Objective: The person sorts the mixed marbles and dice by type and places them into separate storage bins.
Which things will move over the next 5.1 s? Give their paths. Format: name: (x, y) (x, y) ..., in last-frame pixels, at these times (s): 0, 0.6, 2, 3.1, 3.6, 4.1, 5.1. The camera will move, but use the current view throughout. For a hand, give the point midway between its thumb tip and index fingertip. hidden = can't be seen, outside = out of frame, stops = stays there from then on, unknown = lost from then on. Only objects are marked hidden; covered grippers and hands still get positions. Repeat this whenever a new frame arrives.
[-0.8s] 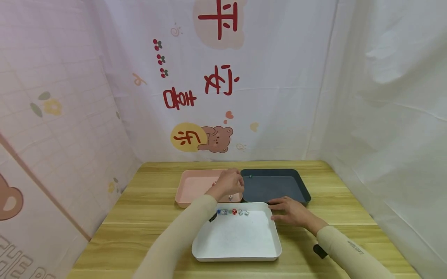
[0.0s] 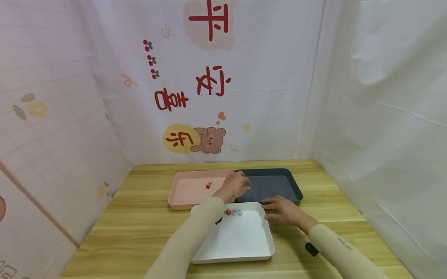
left hand: (251, 189) (244, 188) (217, 202) (212, 215) (212, 216) (210, 218) (213, 211)

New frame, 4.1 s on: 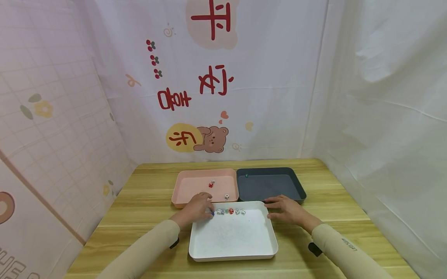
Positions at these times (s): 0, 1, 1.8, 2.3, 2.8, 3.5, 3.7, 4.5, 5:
blue marble: (212, 212) (216, 205) (225, 199) (230, 195) (236, 191) (247, 186) (250, 187) (257, 190) (257, 198)
left hand: (213, 217) (216, 210) (225, 201) (231, 199) (237, 194) (248, 190) (251, 190) (258, 192) (257, 188)

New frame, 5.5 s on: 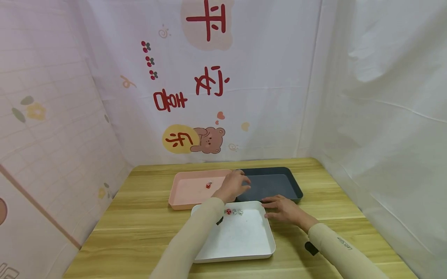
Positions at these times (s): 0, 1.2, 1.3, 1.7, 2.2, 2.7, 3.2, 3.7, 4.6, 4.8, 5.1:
white die: (217, 212) (217, 212) (217, 212) (217, 212) (217, 212) (217, 212) (217, 212) (216, 212) (215, 211) (214, 207) (212, 199)
left hand: (252, 187) (238, 190) (236, 191) (230, 194) (221, 200) (217, 208) (216, 214) (216, 217) (215, 213) (215, 210) (212, 203)

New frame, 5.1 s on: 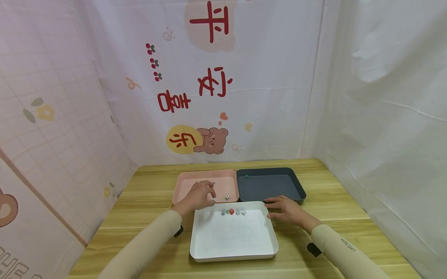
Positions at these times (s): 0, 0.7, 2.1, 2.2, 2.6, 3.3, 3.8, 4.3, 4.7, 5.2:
white die: (214, 199) (212, 184) hidden hidden (202, 184) stops
left hand: (214, 203) (213, 188) (208, 181) (208, 181) (210, 182) (218, 190) (219, 197) (222, 205) (222, 209) (223, 213)

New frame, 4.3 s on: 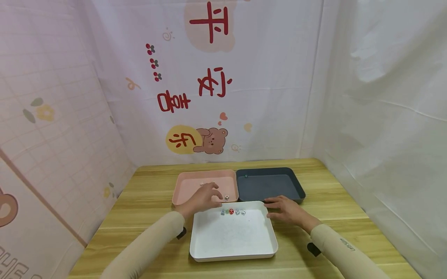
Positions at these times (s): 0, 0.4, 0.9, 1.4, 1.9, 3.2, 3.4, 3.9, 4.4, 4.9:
white die with blue dots: (223, 212) (223, 212) (223, 212) (223, 212) (221, 213) (217, 204) (217, 201) (212, 191) (207, 183) (204, 182)
left hand: (222, 205) (222, 209) (222, 213) (223, 215) (222, 216) (218, 206) (217, 203) (214, 193) (208, 186) (204, 185)

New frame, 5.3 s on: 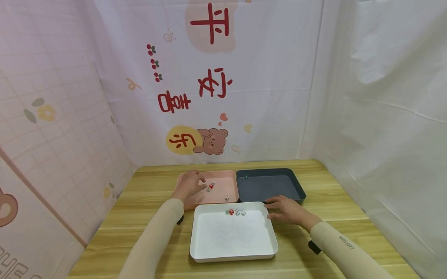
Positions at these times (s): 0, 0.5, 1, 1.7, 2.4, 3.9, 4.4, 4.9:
pale green marble: (227, 212) (227, 212) (227, 212) (227, 212) (227, 212) (225, 213) (226, 207) (229, 195)
left hand: (206, 186) (207, 188) (214, 191) (224, 201) (228, 211) (225, 219) (226, 211) (230, 199)

